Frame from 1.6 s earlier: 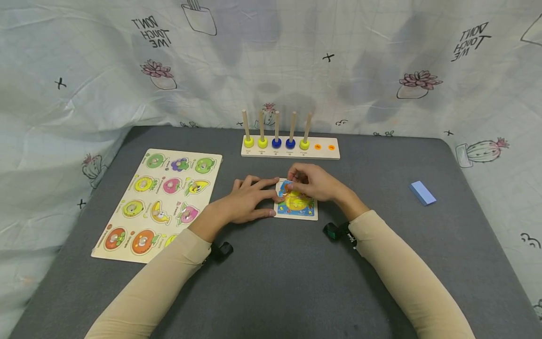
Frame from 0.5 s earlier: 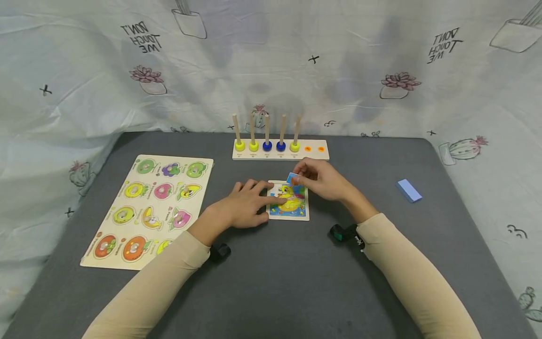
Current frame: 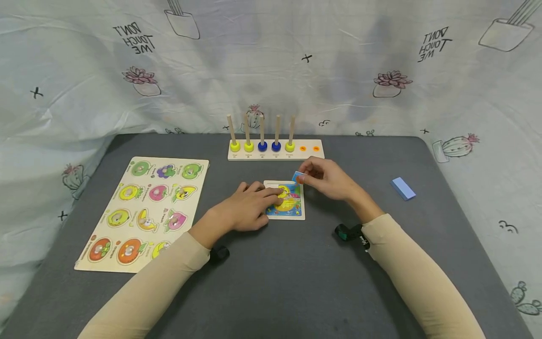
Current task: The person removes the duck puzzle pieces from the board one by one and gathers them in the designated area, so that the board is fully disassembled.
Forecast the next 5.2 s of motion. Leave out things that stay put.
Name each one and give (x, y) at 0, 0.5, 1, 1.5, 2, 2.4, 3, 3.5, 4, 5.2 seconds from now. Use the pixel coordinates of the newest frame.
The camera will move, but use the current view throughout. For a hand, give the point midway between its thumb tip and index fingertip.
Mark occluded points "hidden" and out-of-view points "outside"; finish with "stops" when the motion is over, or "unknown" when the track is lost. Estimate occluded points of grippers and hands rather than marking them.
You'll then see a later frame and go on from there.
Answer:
blue puzzle corner piece with orange beak: (298, 177) (306, 178) (309, 179) (315, 179) (321, 175) (323, 177) (327, 182) (328, 184) (327, 184) hidden
right hand: (298, 177) (305, 179) (310, 178) (315, 178) (319, 172) (321, 174) (324, 183) (325, 185) (323, 185) (303, 178)

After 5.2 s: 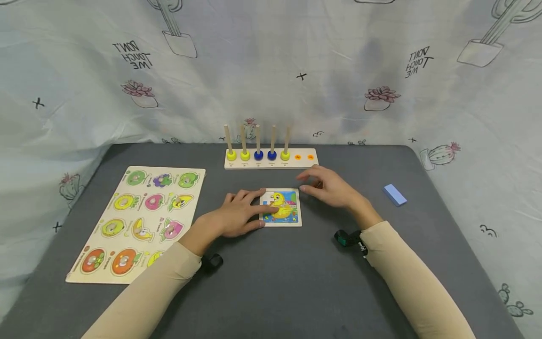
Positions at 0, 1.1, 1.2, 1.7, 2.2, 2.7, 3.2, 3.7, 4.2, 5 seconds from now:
puzzle piece with yellow duck head: (279, 197) (279, 197) (278, 198) (277, 197) (278, 195) (279, 194) (282, 192) (290, 193) (309, 193) (332, 191)
right hand: (298, 185) (273, 195) (272, 197) (271, 197) (271, 197) (272, 195) (274, 190) (283, 192) (304, 192) (327, 189)

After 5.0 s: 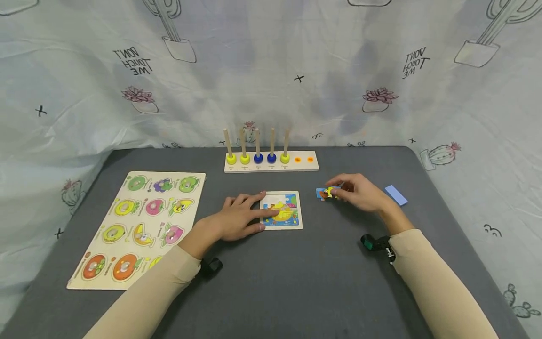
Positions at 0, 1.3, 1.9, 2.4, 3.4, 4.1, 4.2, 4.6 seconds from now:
left hand: (268, 221) (269, 221) (277, 221) stops
right hand: (327, 190) (332, 191) (329, 188) (308, 188) (284, 198) (282, 201) (282, 201) (284, 197)

